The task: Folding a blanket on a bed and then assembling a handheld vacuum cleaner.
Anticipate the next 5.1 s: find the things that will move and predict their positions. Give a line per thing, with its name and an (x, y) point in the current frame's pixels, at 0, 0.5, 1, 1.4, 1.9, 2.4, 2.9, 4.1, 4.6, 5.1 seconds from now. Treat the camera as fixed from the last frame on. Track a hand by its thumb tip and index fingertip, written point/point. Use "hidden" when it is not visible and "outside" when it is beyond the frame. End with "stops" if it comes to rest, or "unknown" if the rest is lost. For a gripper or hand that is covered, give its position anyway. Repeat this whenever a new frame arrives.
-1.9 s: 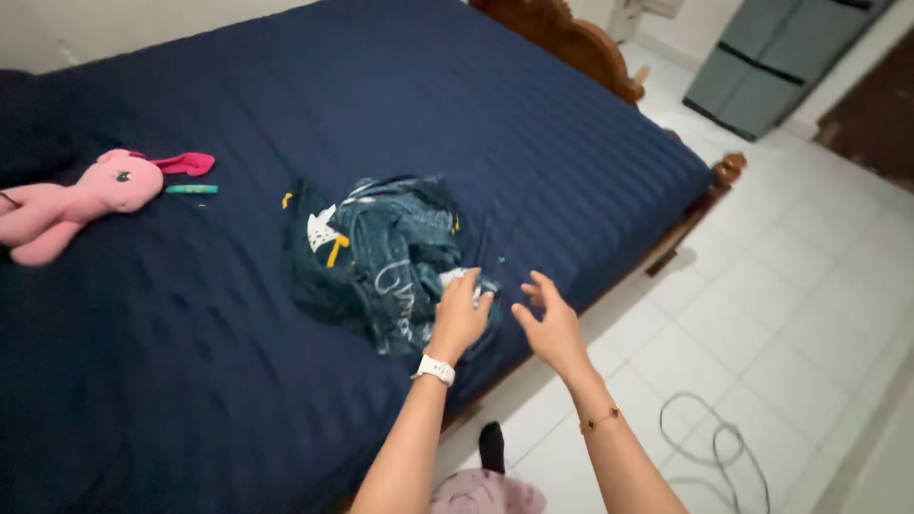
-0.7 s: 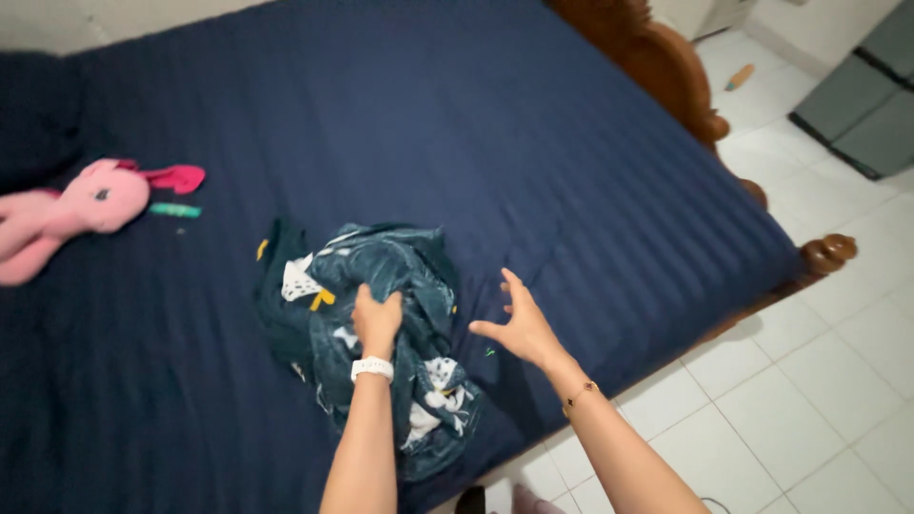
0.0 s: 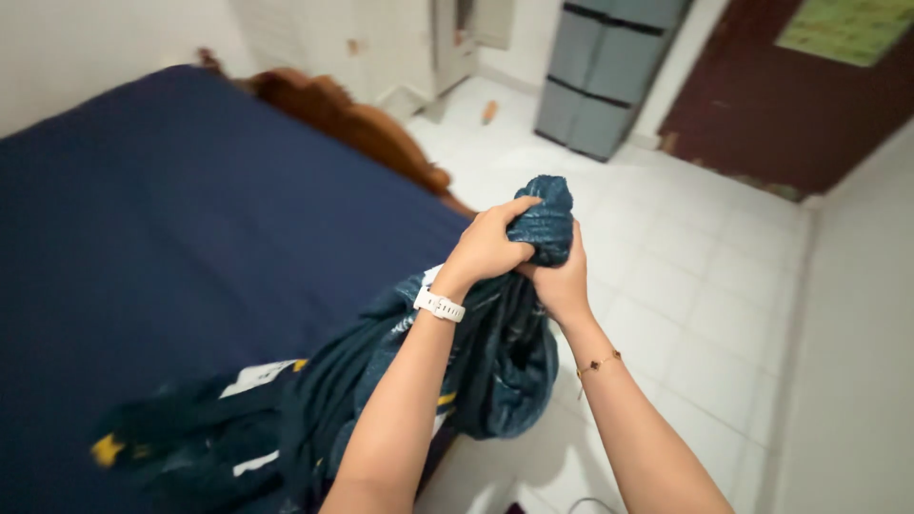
dark teal patterned blanket: (378, 378) (586, 189) (663, 105) (701, 58) (701, 56) (708, 88) (682, 86) (682, 94) (671, 81) (676, 99)
left hand: (528, 248)/(541, 200) (602, 175)/(581, 130) (637, 72)/(634, 61) (651, 18)/(647, 8) (665, 42)/(662, 45) (648, 142)/(649, 149) (675, 3)/(681, 9) (692, 36)/(690, 38) outside/(618, 2) (554, 73)/(553, 71)
right hand: (510, 260)/(543, 214) (651, 100)/(684, 69) (714, 50)/(762, 28) (727, 44)/(767, 10) (753, 31)/(766, 30) (762, 6)/(773, 4) (694, 66)/(704, 74) (692, 64)/(716, 32) (767, 105)/(769, 106) (873, 65)/(864, 64)

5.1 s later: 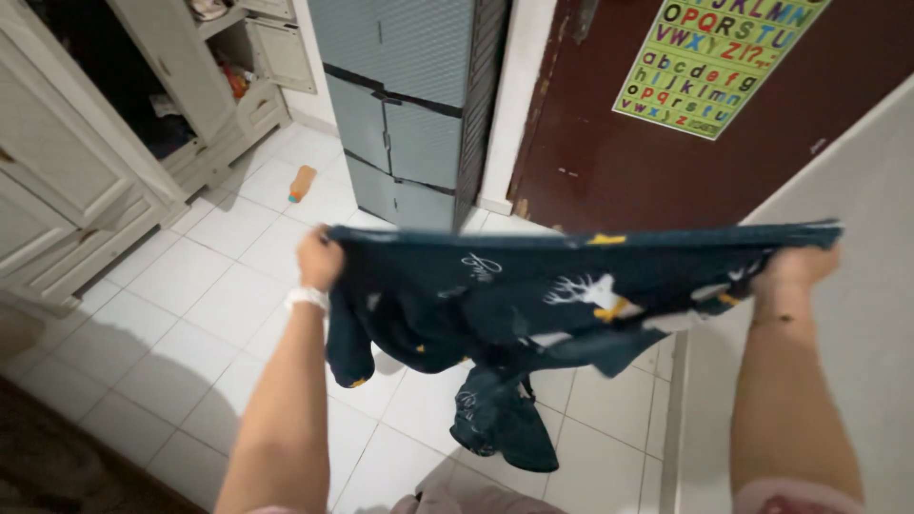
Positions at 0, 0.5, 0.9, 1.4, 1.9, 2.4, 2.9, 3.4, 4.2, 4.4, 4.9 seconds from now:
dark teal patterned blanket: (521, 307) (501, 333) (553, 305) (551, 330) (537, 350) (500, 279) (478, 314) (519, 352) (523, 331) (531, 322) (499, 287)
left hand: (333, 237)/(334, 228) (498, 260)/(491, 248) (447, 331)/(446, 321) (346, 271)/(353, 269) (583, 288)/(567, 239) (413, 159)/(410, 171) (390, 220)/(396, 215) (526, 266)/(517, 286) (518, 277)/(518, 242) (532, 289)/(544, 246) (544, 267)/(579, 235)
right hand: (808, 220)/(794, 216) (541, 248)/(526, 231) (677, 161)/(666, 136) (775, 254)/(746, 246) (594, 258)/(580, 231) (637, 279)/(634, 279) (655, 257)/(643, 247) (549, 302)/(542, 300) (558, 255)/(554, 256) (561, 248)/(557, 237) (553, 194)/(561, 218)

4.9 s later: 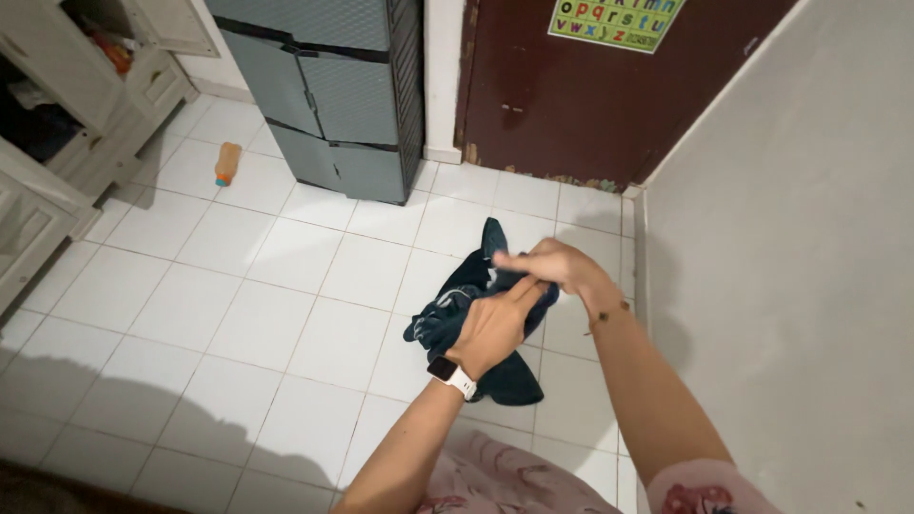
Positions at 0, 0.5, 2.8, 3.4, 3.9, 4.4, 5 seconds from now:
dark teal patterned blanket: (483, 321) (530, 286) (414, 176) (418, 153) (406, 183) (405, 213) (366, 202)
left hand: (524, 299)/(552, 269) (532, 264)/(521, 244) (235, 148)/(238, 146) (230, 189)/(223, 184) (223, 234)/(224, 235) (192, 275)/(187, 260) (266, 248)/(225, 225)
right hand: (523, 233)/(531, 253) (591, 183)/(581, 188) unknown

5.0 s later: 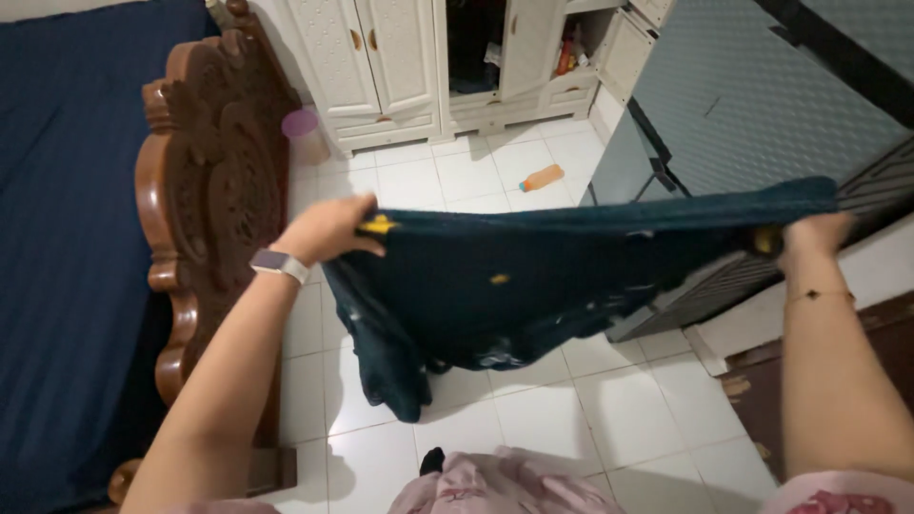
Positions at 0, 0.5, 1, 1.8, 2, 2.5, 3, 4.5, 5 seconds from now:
dark teal patterned blanket: (521, 283) (560, 229) (506, 285) (408, 233) (348, 254) (366, 369) (326, 364) (344, 252) (325, 304)
left hand: (380, 252)/(371, 210) (354, 255)/(353, 232) (355, 235)/(359, 245) (113, 105)/(154, 98) outside (345, 298)/(339, 301) (260, 275)/(272, 279) (207, 271)/(186, 264) (161, 341)/(137, 345)
right hand: (802, 185)/(793, 184) (845, 101)/(796, 81) (748, 215)/(728, 218) (607, 144)/(621, 120) (498, 273)/(503, 262) (369, 239)/(346, 235) (336, 266)/(320, 287) (402, 131)/(391, 140) (352, 173)/(340, 180)

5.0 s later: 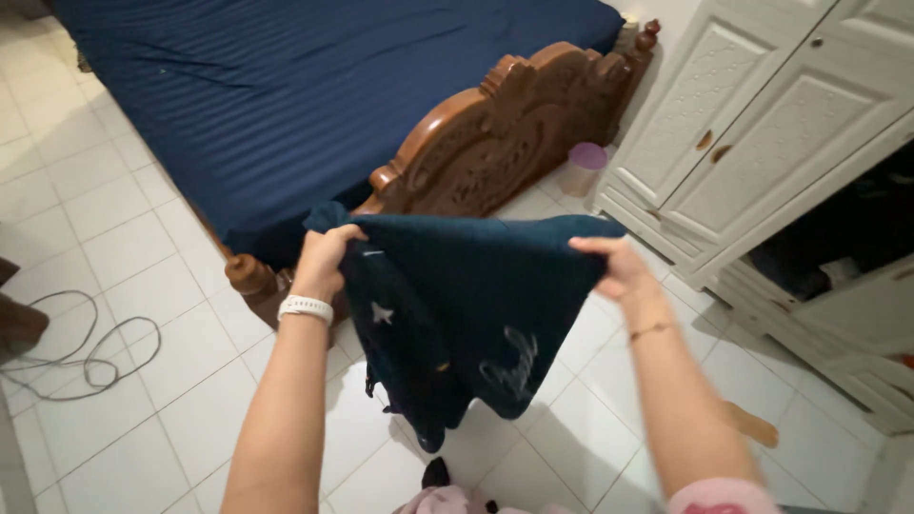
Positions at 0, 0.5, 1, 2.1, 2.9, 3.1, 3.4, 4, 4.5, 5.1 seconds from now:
dark teal patterned blanket: (460, 307) (444, 279) (436, 265) (416, 353) (388, 329) (389, 302) (422, 282) (372, 271) (378, 221) (355, 229)
left hand: (363, 231)/(352, 221) (202, 251)/(200, 240) (76, 321)/(74, 313) outside (331, 272)/(297, 245) (302, 352)/(296, 335) (325, 366)/(321, 364) (132, 237)/(49, 222) outside outside
right hand: (575, 242)/(562, 236) (653, 137)/(654, 130) (648, 112)/(644, 103) (620, 87)/(605, 101) (374, 208)/(358, 211) (395, 177)/(383, 177) (435, 131)/(423, 125) (494, 85)/(493, 55) (510, 54)/(509, 49) outside

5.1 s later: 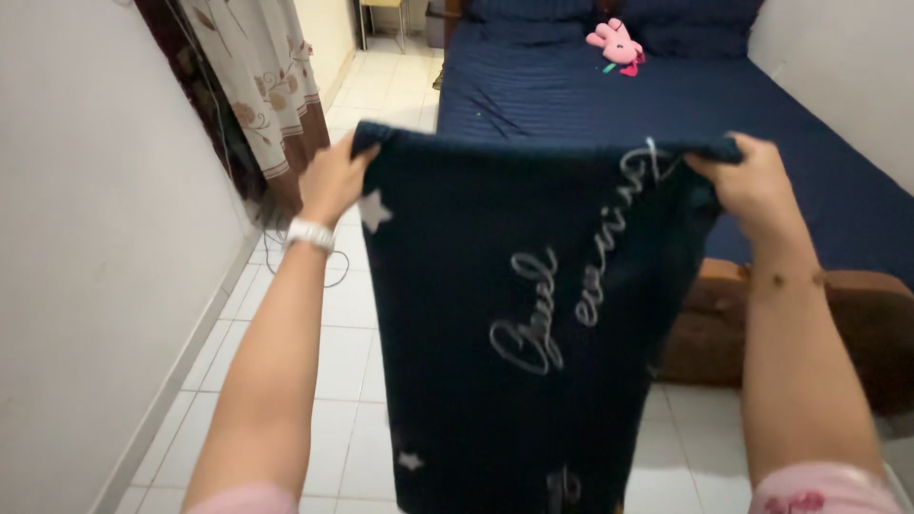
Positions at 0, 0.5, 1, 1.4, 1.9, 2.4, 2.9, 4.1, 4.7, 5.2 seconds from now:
dark teal patterned blanket: (521, 314) (524, 97) (518, 143) (501, 113) outside (495, 181) (482, 213) (471, 194) (484, 211) (484, 214)
left hand: (373, 137)/(371, 126) outside outside/(424, 17) outside outside (419, 190)/(421, 196) (396, 275)/(399, 270) (437, 238)/(444, 213) (438, 218)/(442, 221) (425, 212)/(398, 229)
right hand: (693, 152)/(704, 144) outside (675, 33)/(677, 25) outside outside (608, 210)/(606, 203) (597, 281)/(584, 279) (549, 228)/(535, 207) (576, 228)/(565, 232) (544, 216)/(566, 221)

